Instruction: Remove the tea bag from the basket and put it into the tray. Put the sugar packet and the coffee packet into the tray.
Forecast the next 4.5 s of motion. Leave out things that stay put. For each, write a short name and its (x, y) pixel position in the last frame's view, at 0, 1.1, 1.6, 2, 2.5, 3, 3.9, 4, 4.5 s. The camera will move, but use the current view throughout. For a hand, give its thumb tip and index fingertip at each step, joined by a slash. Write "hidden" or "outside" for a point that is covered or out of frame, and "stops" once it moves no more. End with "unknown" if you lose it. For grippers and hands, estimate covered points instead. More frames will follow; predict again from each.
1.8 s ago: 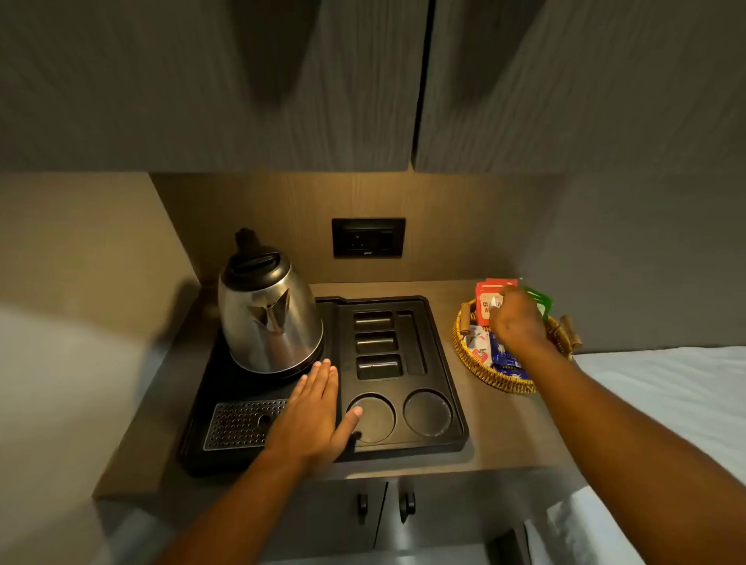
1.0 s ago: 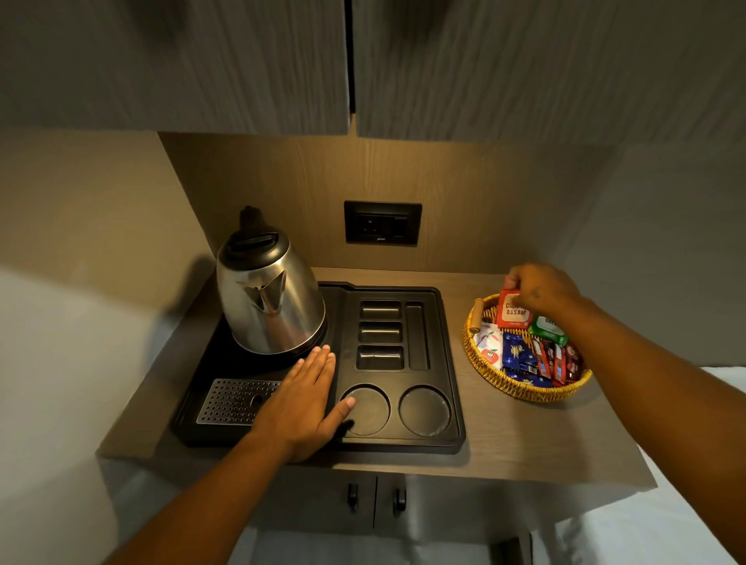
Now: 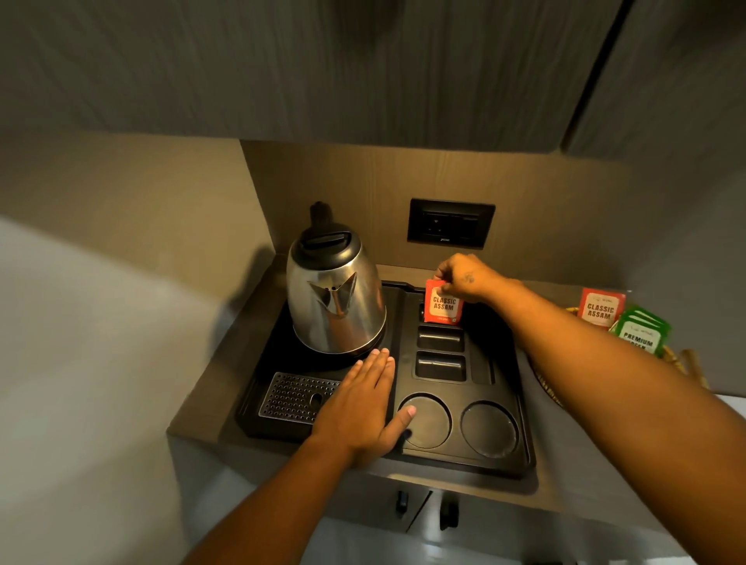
green Premium Green tea bag: (638, 337) (646, 337) (580, 285) (446, 325) (438, 326) stops
white sugar packet: (562, 364) (562, 364) (562, 364) (562, 364) (562, 364) (562, 360) (449, 356) (438, 365) (440, 364)
blue sachet: (597, 380) (597, 380) (597, 380) (597, 380) (597, 380) (597, 380) (597, 380) (597, 380) (588, 365)
right hand: (437, 293)/(435, 286) (633, 349)/(656, 325) (584, 285)/(587, 275) (443, 316)/(441, 311) (435, 323)/(449, 305) (564, 383)/(563, 353) (450, 350)/(451, 347) (435, 357)/(437, 353) (575, 379)/(604, 370)

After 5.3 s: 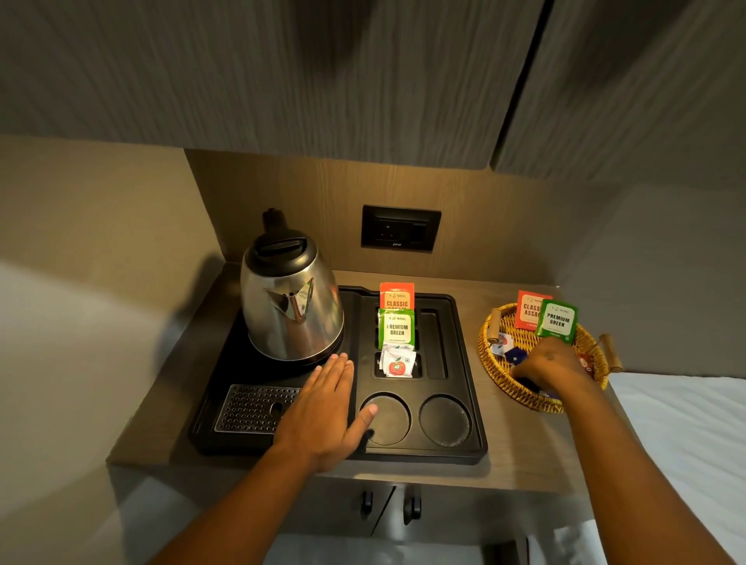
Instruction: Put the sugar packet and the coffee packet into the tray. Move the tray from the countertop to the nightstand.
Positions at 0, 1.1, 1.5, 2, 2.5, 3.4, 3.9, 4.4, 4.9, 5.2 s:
red Classic Assam tea bag: (397, 297) (397, 297) (397, 297) (397, 297) (393, 302) (387, 288) (610, 356) hidden hidden hidden
green Premium Green tea bag: (396, 328) (396, 328) (396, 328) (396, 328) (395, 330) (390, 320) (590, 393) hidden hidden hidden
white sugar packet: (397, 362) (397, 362) (397, 362) (397, 362) (395, 365) (391, 355) (586, 451) hidden hidden hidden
blue sachet: (518, 356) (434, 329) (434, 329) (434, 329) (427, 330) (426, 317) (655, 408) hidden hidden hidden
red coffee sachet: hidden (563, 359) (557, 330) (437, 341) (432, 359) (432, 344) (656, 455) hidden hidden hidden
black tray with steel kettle: (345, 369) (345, 369) (345, 369) (345, 369) (345, 376) (338, 364) (497, 437) hidden hidden hidden
left hand: (374, 403)/(352, 355) (374, 403)/(352, 354) (375, 402)/(353, 354) (375, 403)/(354, 354) (254, 372)/(252, 368) (207, 321)/(201, 343) (332, 336)/(325, 353) outside unknown
right hand: (517, 372)/(539, 365) (558, 372)/(566, 350) (541, 343)/(550, 350) (423, 353)/(441, 354) (455, 356)/(459, 376) (466, 332)/(466, 351) (699, 459)/(690, 470) unknown

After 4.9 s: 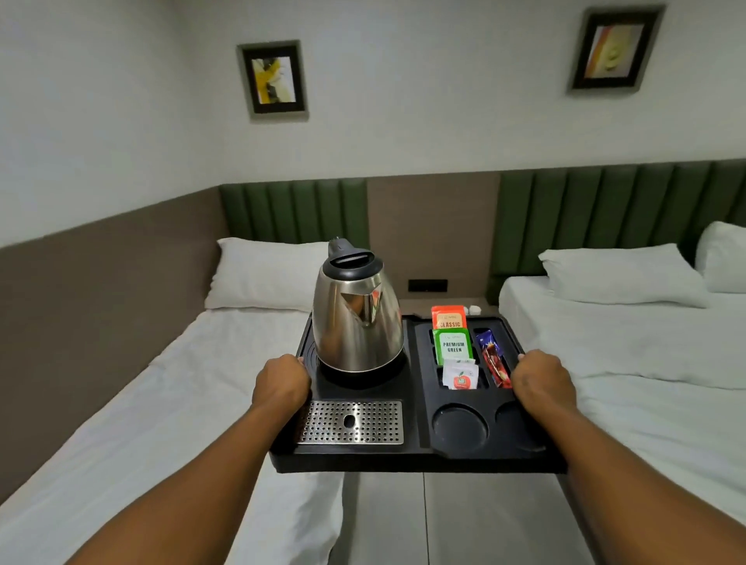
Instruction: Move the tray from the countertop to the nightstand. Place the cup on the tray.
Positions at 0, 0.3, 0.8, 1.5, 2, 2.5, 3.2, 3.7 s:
red Classic Assam tea bag: (449, 318) (465, 270) (444, 238) (427, 279) (424, 298) stops
green Premium Green tea bag: (453, 345) (467, 288) (445, 249) (427, 286) (424, 304) stops
white sugar packet: (460, 376) (471, 308) (447, 260) (428, 295) (425, 313) stops
blue sachet: (486, 340) (491, 289) (461, 251) (439, 290) (436, 308) stops
red coffee sachet: (497, 366) (499, 311) (465, 265) (441, 300) (438, 316) (435, 309) stops
black tray with steel kettle: (414, 389) (437, 314) (428, 264) (413, 297) (412, 313) stops
white cup: (462, 311) (462, 311) (462, 311) (462, 311) (462, 311) (462, 311) (426, 317) (424, 319)
white cup: (474, 310) (474, 310) (474, 310) (474, 310) (474, 310) (472, 310) (440, 314) (437, 320)
left hand: (295, 361)/(292, 378) (357, 290)/(356, 304) (379, 254)/(377, 264) (380, 292)/(380, 297) (380, 311)/(380, 314) (451, 309)/(444, 304) (430, 322)/(422, 312) (428, 324)/(421, 315)
right hand: (526, 363)/(523, 371) (516, 294)/(517, 305) (475, 251)/(475, 263) (446, 293)/(446, 296) (443, 310)/(444, 314) (467, 313)/(473, 303) (436, 317)/(441, 308) (433, 322)/(438, 314)

